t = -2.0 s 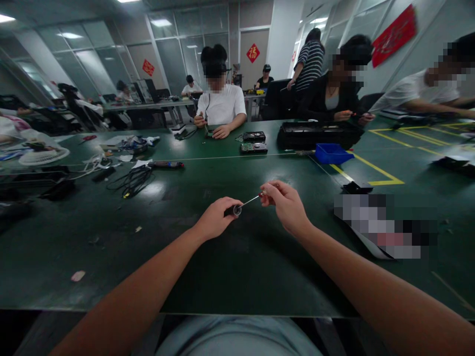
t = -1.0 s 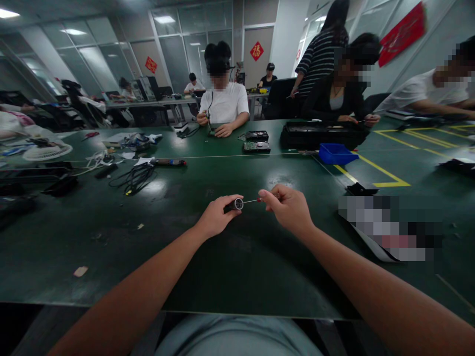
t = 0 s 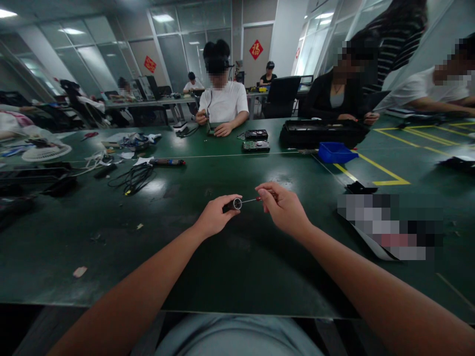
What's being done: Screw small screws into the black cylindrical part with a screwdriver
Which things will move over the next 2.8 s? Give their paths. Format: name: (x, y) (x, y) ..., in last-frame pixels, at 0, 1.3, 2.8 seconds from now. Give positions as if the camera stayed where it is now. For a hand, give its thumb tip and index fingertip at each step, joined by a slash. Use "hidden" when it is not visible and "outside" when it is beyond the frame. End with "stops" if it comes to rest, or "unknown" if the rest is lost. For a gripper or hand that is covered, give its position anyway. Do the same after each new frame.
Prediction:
small round end cap: (237, 205) (238, 202) (246, 210)
left hand: (238, 211)/(242, 197) (239, 210)/(243, 197) (243, 201)/(241, 201)
right hand: (260, 192)/(255, 193) (271, 180)/(267, 186) (264, 190)/(262, 191)

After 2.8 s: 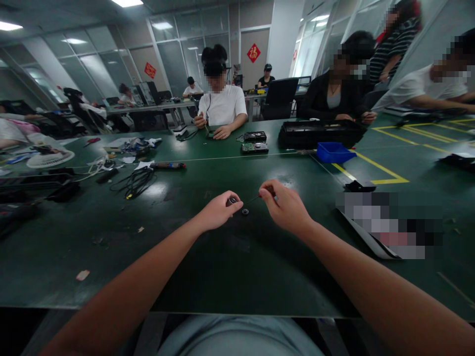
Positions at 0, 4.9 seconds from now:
left hand: (242, 203)/(240, 202) (52, 211)/(51, 209)

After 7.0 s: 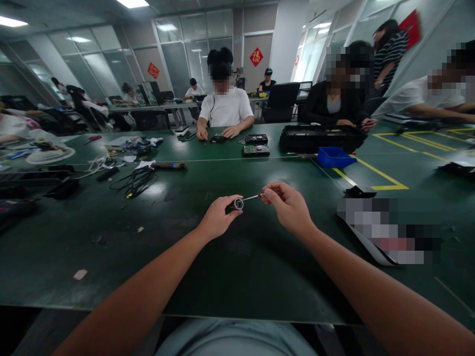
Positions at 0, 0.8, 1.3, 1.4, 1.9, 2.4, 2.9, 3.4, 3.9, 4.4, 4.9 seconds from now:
right hand: (266, 190)/(263, 192) (260, 192)/(271, 205) (260, 199)/(258, 199) (260, 199)/(258, 201) (265, 196)/(258, 193) (266, 187)/(263, 191) (271, 183)/(268, 188) (263, 189)/(267, 199) (262, 196)/(257, 200) (262, 196)/(255, 196) (261, 195)/(255, 194)

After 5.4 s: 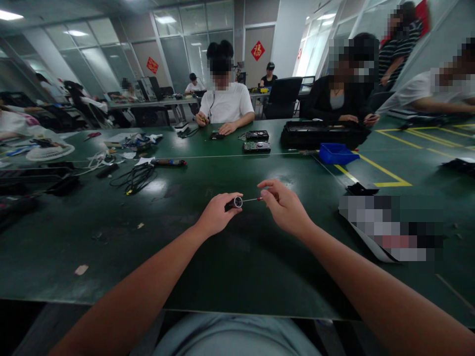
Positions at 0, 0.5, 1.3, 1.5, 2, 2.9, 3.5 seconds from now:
black cylindrical part: (234, 204) (235, 204) (236, 205) (236, 206) (234, 204) (242, 220) (237, 215)
small round end cap: (238, 203) (240, 203) (241, 204) (242, 205) (248, 217) (249, 219) (243, 216)
left hand: (240, 209)/(243, 195) (241, 209)/(245, 196) (241, 212)/(246, 197) (242, 212)/(246, 198) (240, 210)/(243, 198) (251, 223)/(253, 214) (248, 221)/(245, 215)
right hand: (262, 192)/(258, 188) (270, 180)/(265, 189) (262, 190)/(260, 193) (261, 192)/(260, 194) (263, 190)/(262, 192) (265, 187)/(264, 190) (266, 187)/(264, 190)

